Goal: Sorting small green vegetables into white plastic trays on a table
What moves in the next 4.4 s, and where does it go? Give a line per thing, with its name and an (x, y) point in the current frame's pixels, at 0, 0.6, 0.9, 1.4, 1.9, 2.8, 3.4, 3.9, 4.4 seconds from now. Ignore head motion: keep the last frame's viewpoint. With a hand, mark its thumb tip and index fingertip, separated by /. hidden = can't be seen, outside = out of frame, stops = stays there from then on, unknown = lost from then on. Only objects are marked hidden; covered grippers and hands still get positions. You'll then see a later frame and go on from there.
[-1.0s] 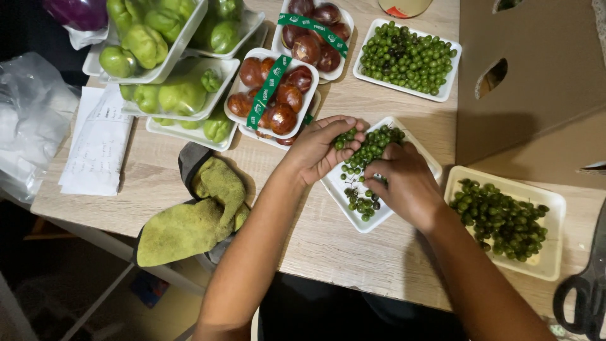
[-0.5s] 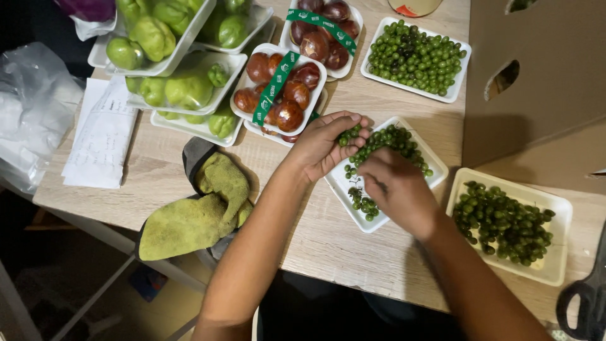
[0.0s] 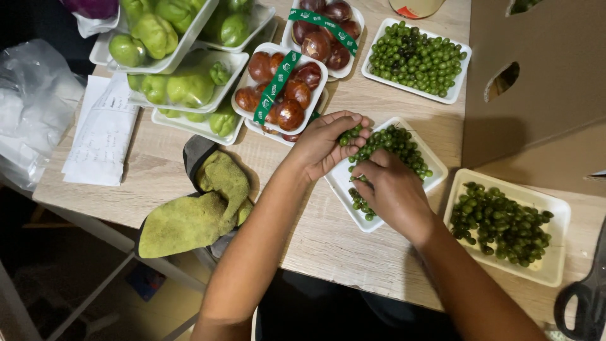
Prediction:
handful of small green berries: (349, 135) (349, 136) (350, 136) (362, 153) (364, 153) (349, 135) (355, 144) stops
left hand: (359, 118)/(368, 122) (360, 118)/(368, 122) (359, 118)/(369, 123) (370, 125)/(382, 146) (370, 121)/(388, 147) (354, 113)/(372, 123) (362, 122)/(378, 134) stops
right hand: (357, 185)/(356, 176) (358, 185)/(356, 176) (368, 171)/(367, 160) (388, 154)/(386, 145) (381, 151)/(388, 139) (359, 185)/(364, 181) (393, 162)/(387, 154) (389, 197)/(380, 190) (372, 181)/(370, 170)

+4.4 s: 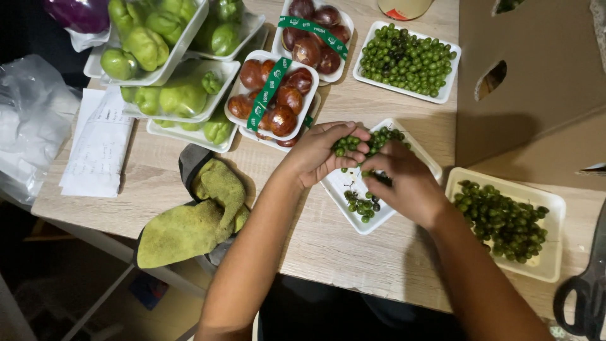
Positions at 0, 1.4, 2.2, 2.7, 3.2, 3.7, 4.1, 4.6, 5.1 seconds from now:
handful of small green berries: (346, 145) (357, 156) (342, 135) (351, 150) (355, 152) (350, 129) (390, 59) hidden hidden
left hand: (353, 125)/(367, 136) (365, 134)/(379, 148) (350, 118)/(357, 116) (360, 134)/(366, 134) (364, 131)/(375, 138) (350, 115)/(365, 111) (401, 43)/(405, 31) (401, 48)/(444, 28) (432, 67)/(439, 48)
right hand: (366, 183)/(364, 172) (387, 150)/(385, 139) (356, 177)/(349, 172) (378, 159)/(381, 148) (387, 148)/(385, 145) (369, 161)/(379, 164) (366, 175)/(374, 180) stops

